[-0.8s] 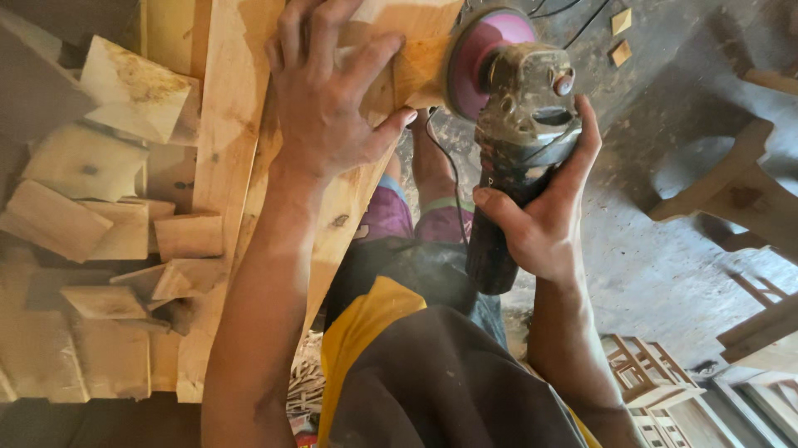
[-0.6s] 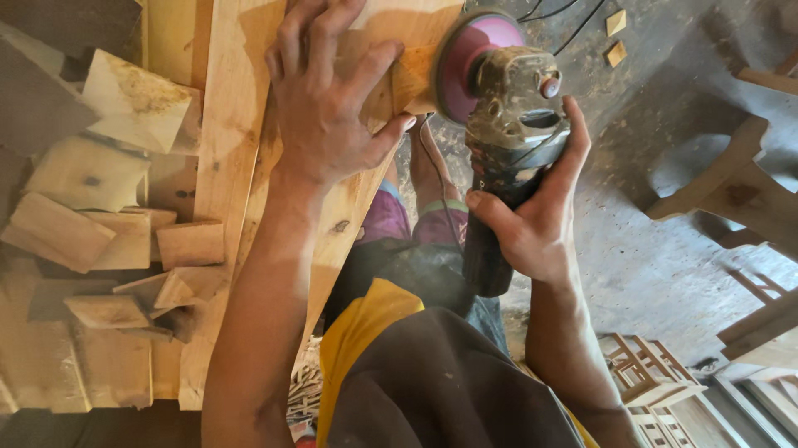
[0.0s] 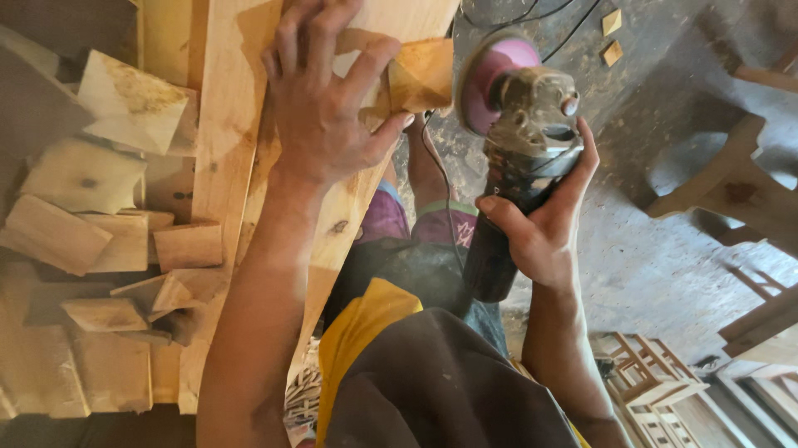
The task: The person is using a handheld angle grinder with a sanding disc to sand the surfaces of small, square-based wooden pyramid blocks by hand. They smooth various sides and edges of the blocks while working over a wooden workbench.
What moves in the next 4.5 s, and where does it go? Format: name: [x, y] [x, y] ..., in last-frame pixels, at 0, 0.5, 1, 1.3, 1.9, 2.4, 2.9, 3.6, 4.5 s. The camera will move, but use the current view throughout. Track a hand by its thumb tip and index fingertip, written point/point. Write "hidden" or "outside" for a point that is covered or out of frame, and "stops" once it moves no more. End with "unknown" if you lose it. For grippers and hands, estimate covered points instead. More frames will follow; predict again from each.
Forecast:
angle grinder with pink sanding disc: [526, 159] [516, 158] [534, 162] [532, 155] [495, 138] [496, 139] [489, 138] [496, 133] [507, 144]
small wooden pyramid block: [420, 75] [417, 70] [369, 55] [386, 58] [397, 72] [399, 68] [398, 67] [402, 66] [403, 59]
left hand: [398, 116]/[388, 53] [393, 115]/[389, 46] [384, 109]/[331, 57] [370, 107]/[363, 21] [387, 118]/[370, 39] [383, 115]/[373, 43] [385, 112]/[374, 37] [386, 108]/[377, 37] [394, 109]/[371, 40]
right hand: [486, 198]/[573, 120] [483, 198]/[571, 121] [498, 200]/[583, 124] [494, 203]/[579, 119] [466, 193]/[551, 98] [463, 190]/[551, 99] [458, 189]/[548, 101] [462, 185]/[553, 97] [471, 192]/[561, 110]

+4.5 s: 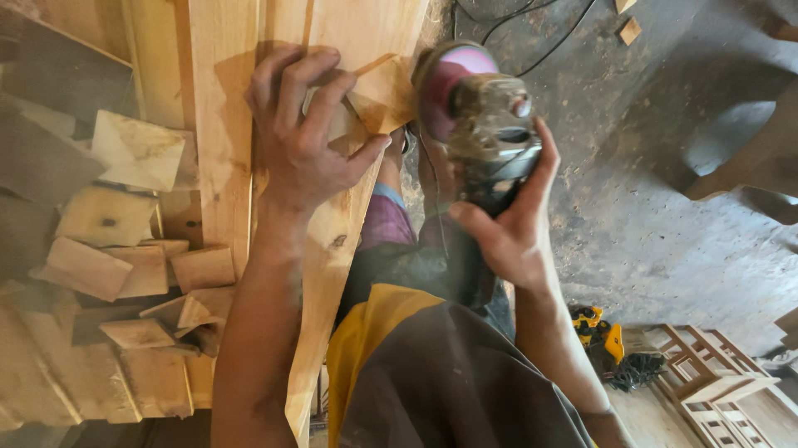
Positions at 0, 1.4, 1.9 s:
angle grinder with pink sanding disc: [487, 162] [475, 154] [503, 156]
right hand: [458, 209]/[537, 125] [451, 204]/[527, 111] [470, 200]/[549, 114]

